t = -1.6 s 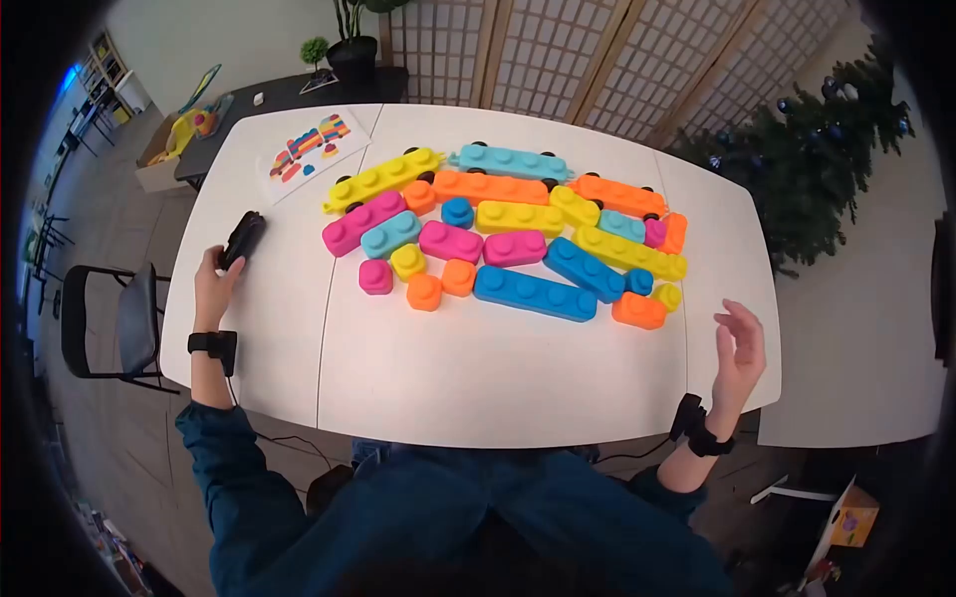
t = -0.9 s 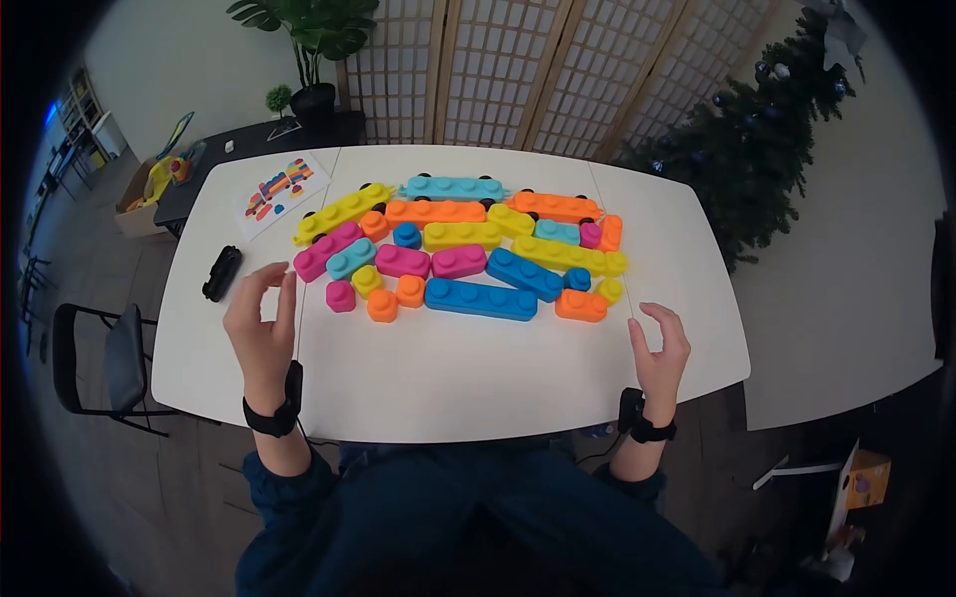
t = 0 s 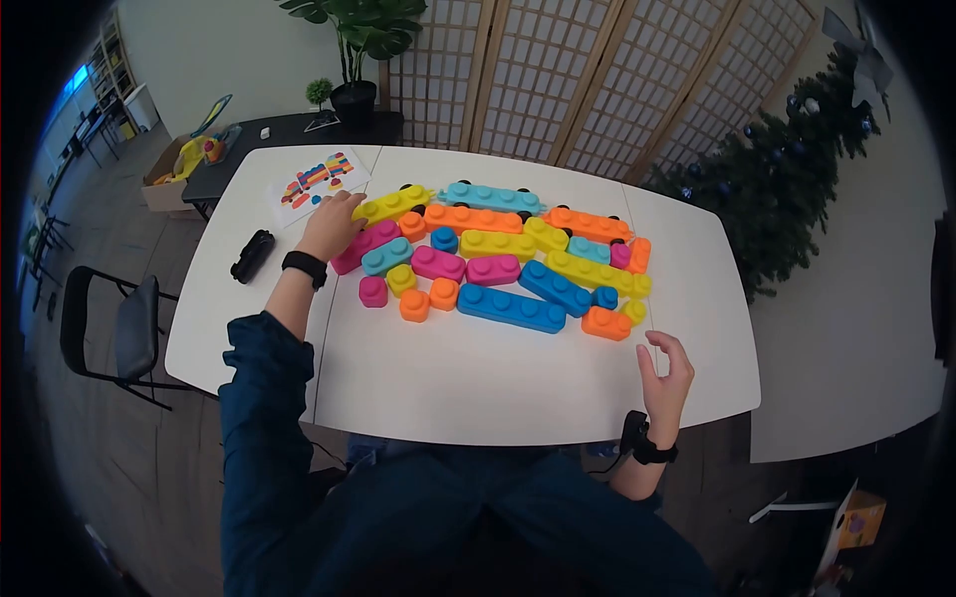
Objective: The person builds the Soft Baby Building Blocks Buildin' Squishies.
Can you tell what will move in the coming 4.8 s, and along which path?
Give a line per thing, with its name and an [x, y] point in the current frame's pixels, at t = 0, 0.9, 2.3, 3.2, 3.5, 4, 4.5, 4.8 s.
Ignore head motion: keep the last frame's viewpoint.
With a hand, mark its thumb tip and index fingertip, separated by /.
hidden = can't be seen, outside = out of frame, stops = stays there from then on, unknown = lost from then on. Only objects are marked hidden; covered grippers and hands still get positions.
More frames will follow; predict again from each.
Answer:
yellow wheeled base block: [387, 206] [426, 250] [492, 354] stops
pink one-stud block: [373, 291] [373, 291] [373, 291] [438, 334] [448, 344] stops
left hand: [360, 220]/[359, 195] [395, 273]/[400, 233] [438, 353]/[443, 322] [438, 344]/[441, 317] [451, 354]/[457, 330] [449, 352]/[453, 325] [366, 245]/[369, 215] [335, 271]/[335, 238]
right hand: [639, 346]/[649, 335] [613, 337]/[622, 322] [539, 363]/[538, 343] stops

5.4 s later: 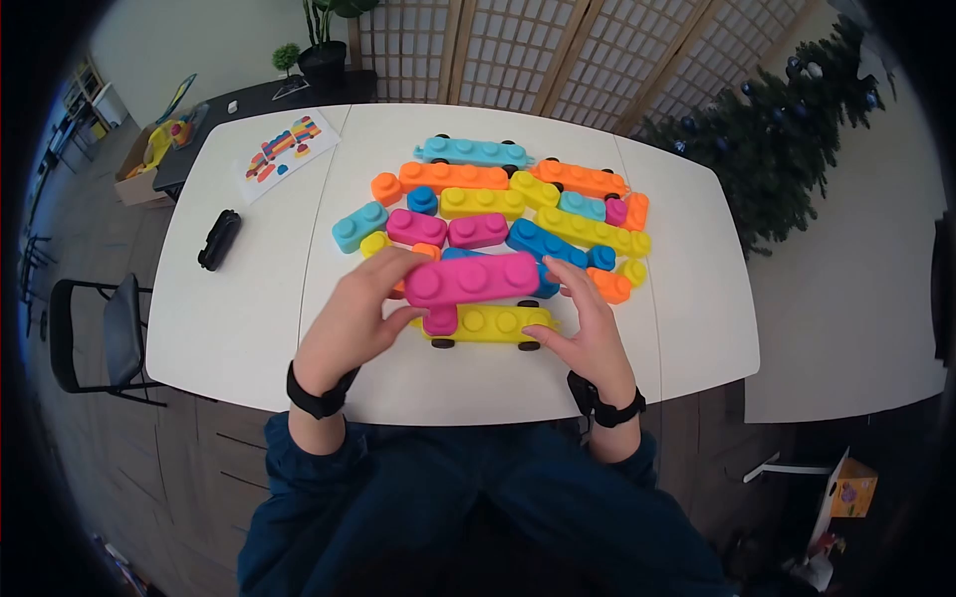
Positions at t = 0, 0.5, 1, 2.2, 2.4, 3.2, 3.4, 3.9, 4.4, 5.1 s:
yellow wheeled base block: [487, 324] [485, 338] [483, 339] [477, 331] [476, 333] stops
pink one-stud block: [441, 319] [440, 315] [441, 316] [430, 307] [429, 308] [426, 308] [433, 313] [426, 311] stops
pink three-stud block: [472, 279] [516, 314] [505, 317] [497, 310] [497, 311] [496, 313] [496, 312] [491, 313] [490, 314] [492, 322]
yellow one-stud block: [373, 243] [373, 243] [373, 243] [373, 243] [377, 246] [457, 299] [461, 305] [456, 306] [455, 306] [444, 302]
light blue two-stud block: [360, 225] [360, 225] [360, 225] [360, 225] [360, 225] [360, 225] [360, 225] [360, 225] [363, 226] [491, 287]
left hand: [421, 305]/[432, 255] [439, 335]/[438, 286] [439, 334]/[439, 299] [409, 295]/[403, 264] [374, 246]/[363, 224] [455, 308]/[455, 279] [463, 317]/[463, 286] [455, 318]/[459, 286] [358, 246]/[350, 208] [467, 312]/[477, 261]
right hand: [526, 323]/[544, 263] [541, 335]/[549, 297] [520, 336]/[520, 302] [534, 319]/[535, 295] [533, 318]/[534, 296] [530, 319]/[533, 298] [528, 320]/[532, 298] [523, 319]/[525, 297] [521, 319]/[524, 296] [511, 316]/[520, 262]

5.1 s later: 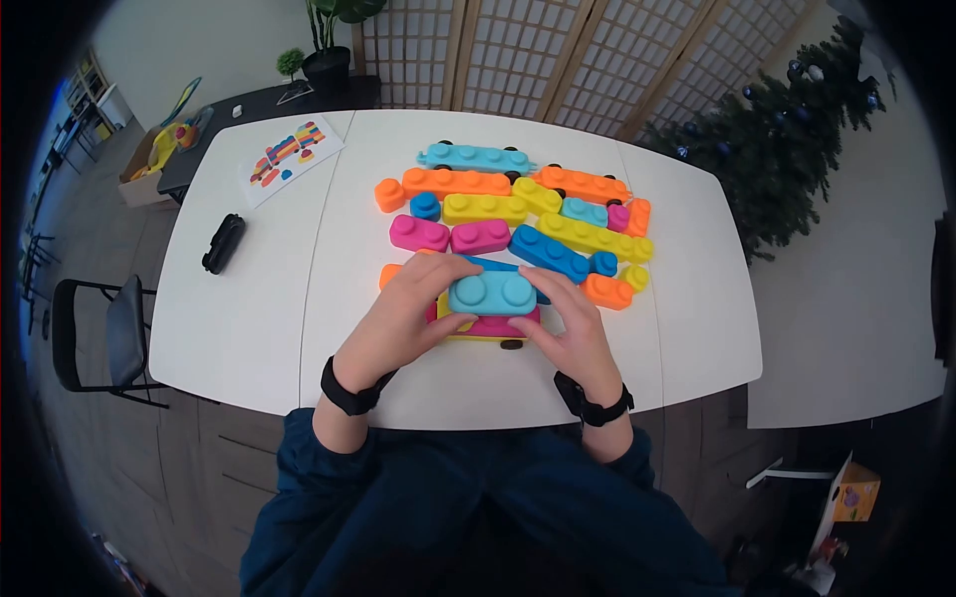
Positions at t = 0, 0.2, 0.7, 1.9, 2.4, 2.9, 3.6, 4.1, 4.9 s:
pink one-stud block: [422, 315] [422, 315] [423, 316] hidden [404, 306] [402, 309] [400, 313] [403, 313] hidden
pink three-stud block: [493, 327] [493, 327] [489, 333] hidden [475, 334] [474, 333] [474, 332] [476, 333] hidden
light blue two-stud block: [491, 293] [499, 297] [511, 309] hidden [496, 313] [505, 315] [505, 314] [507, 314] [498, 329]
orange one-stud block: [390, 275] [390, 275] [390, 275] [395, 280] [450, 277] [478, 305] stops
orange one-stud block: [427, 262] [427, 262] [427, 262] [427, 262] [427, 262] [427, 262] [430, 265] [436, 244] [524, 299]
left hand: [469, 318]/[479, 266] [473, 326]/[481, 271] [451, 331]/[453, 289] [383, 291]/[395, 252] [440, 303]/[449, 254] [470, 327]/[481, 284] [425, 265]/[433, 241] [425, 255]/[431, 224] [455, 330]/[462, 282]
right hand: [512, 321]/[521, 268] [520, 320]/[531, 273] [527, 330]/[538, 287] unknown

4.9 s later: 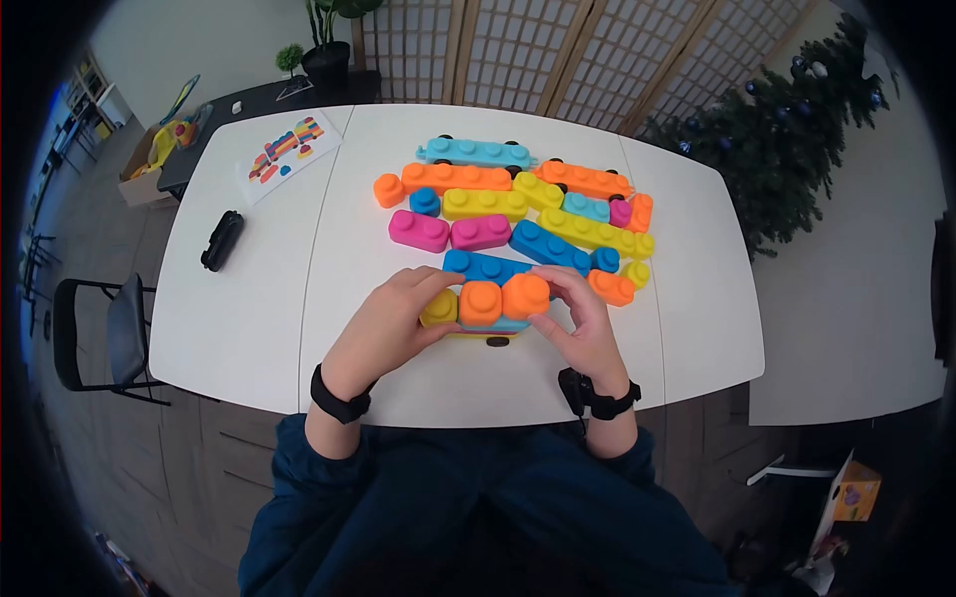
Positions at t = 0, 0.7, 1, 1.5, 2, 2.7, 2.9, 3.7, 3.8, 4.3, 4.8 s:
yellow wheeled base block: [463, 336] [468, 336] [449, 335] [369, 310] [335, 250] [341, 244] stops
pink three-stud block: hidden hidden [463, 331] [382, 297] [342, 232] [346, 225] stops
yellow one-stud block: [439, 307] [437, 310] [421, 308] [330, 292] [302, 237] [306, 228] stops
light blue two-stud block: [497, 325] [490, 327] [475, 325] [385, 287] [342, 214] [350, 206] stops
orange one-stud block: [480, 303] [477, 302] [462, 301] [359, 269] [319, 201] [324, 192] stops
orange one-stud block: [524, 296] [518, 302] [504, 300] [397, 257] [345, 179] [350, 171] stops
light blue wheeled base block: [478, 152] [478, 152] [478, 152] [478, 152] [478, 152] [478, 152] [471, 147] [503, 187] [503, 244] [488, 329] [486, 327]
left hand: [454, 327]/[461, 277] [448, 329]/[454, 283] [424, 331]/[431, 288] [340, 311]/[328, 277] [316, 255]/[294, 232] [348, 249]/[329, 220] [388, 277]/[376, 250] [398, 291]/[376, 248] [410, 299]/[381, 240] [447, 346]/[453, 296] [451, 343]/[456, 305]
right hand: [528, 314]/[536, 268] [518, 324]/[525, 279] [502, 324]/[507, 272] [493, 320]/[496, 270] [504, 312]/[504, 273] [516, 154]/[516, 135] [504, 154]/[499, 135] [545, 218]/[535, 170] [549, 268]/[538, 221] [523, 345]/[515, 310] [515, 346]/[512, 308]

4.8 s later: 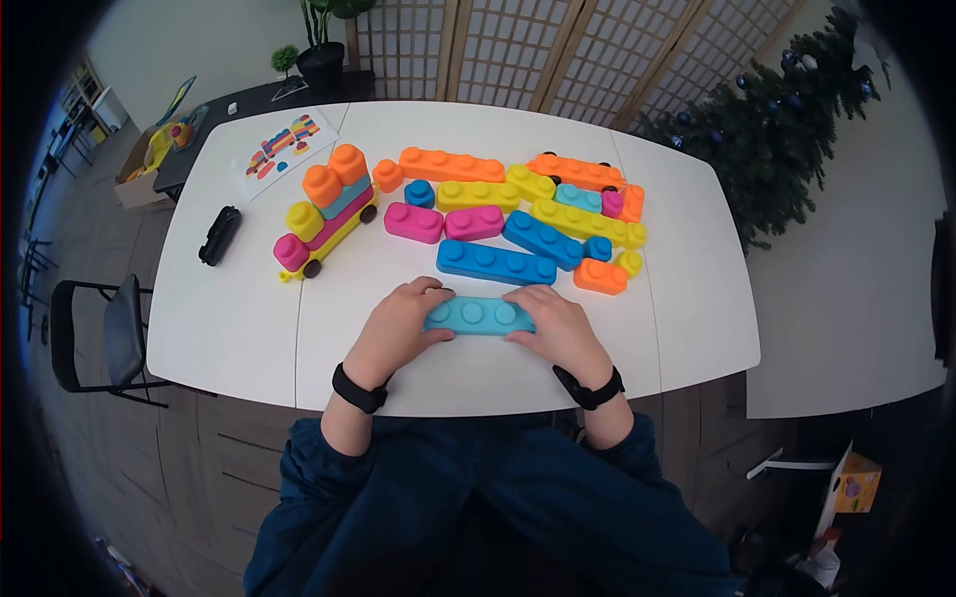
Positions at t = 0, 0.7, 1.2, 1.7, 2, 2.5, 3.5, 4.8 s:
orange four-stud block: [451, 166] [448, 165] [454, 157] [477, 225] [477, 297] [475, 305] [468, 295] [473, 295]
left hand: [446, 332]/[452, 293] [443, 326]/[445, 296] [443, 326]/[446, 295] [416, 279]/[380, 216] [430, 311]/[425, 273] [428, 321]/[423, 295] [422, 300]/[421, 278] [420, 231]/[414, 212]
right hand: [511, 334]/[507, 296] [490, 168]/[498, 155] [493, 163]/[502, 152] [549, 236]/[560, 216] [539, 302]/[546, 280] [533, 314]/[542, 293] [522, 313]/[534, 289] [520, 310]/[536, 289]

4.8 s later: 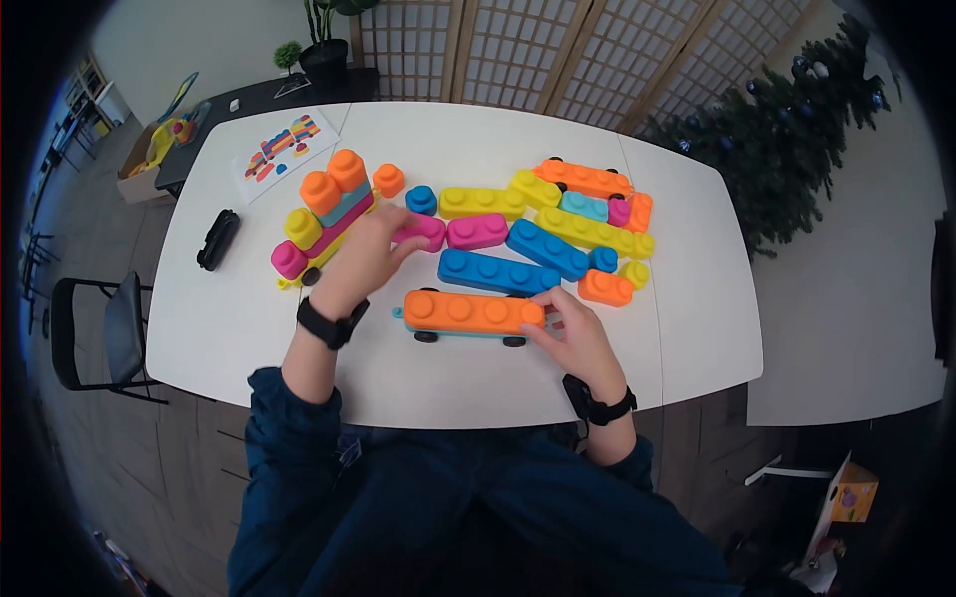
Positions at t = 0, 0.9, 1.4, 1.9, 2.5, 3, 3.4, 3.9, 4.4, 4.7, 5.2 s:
dark blue one-stud block: [421, 200] [408, 251] [420, 298] stops
yellow three-stud block: [481, 203] [481, 203] [481, 203] [481, 203] [481, 203] [481, 203] [481, 203] [480, 203] [495, 194] [510, 267] [499, 302]
left hand: [421, 241]/[415, 221] [403, 257]/[405, 223] [414, 306]/[425, 276] [415, 310]/[427, 283] [427, 327]/[432, 282] [426, 329]/[435, 283] [428, 316]/[424, 279] stops

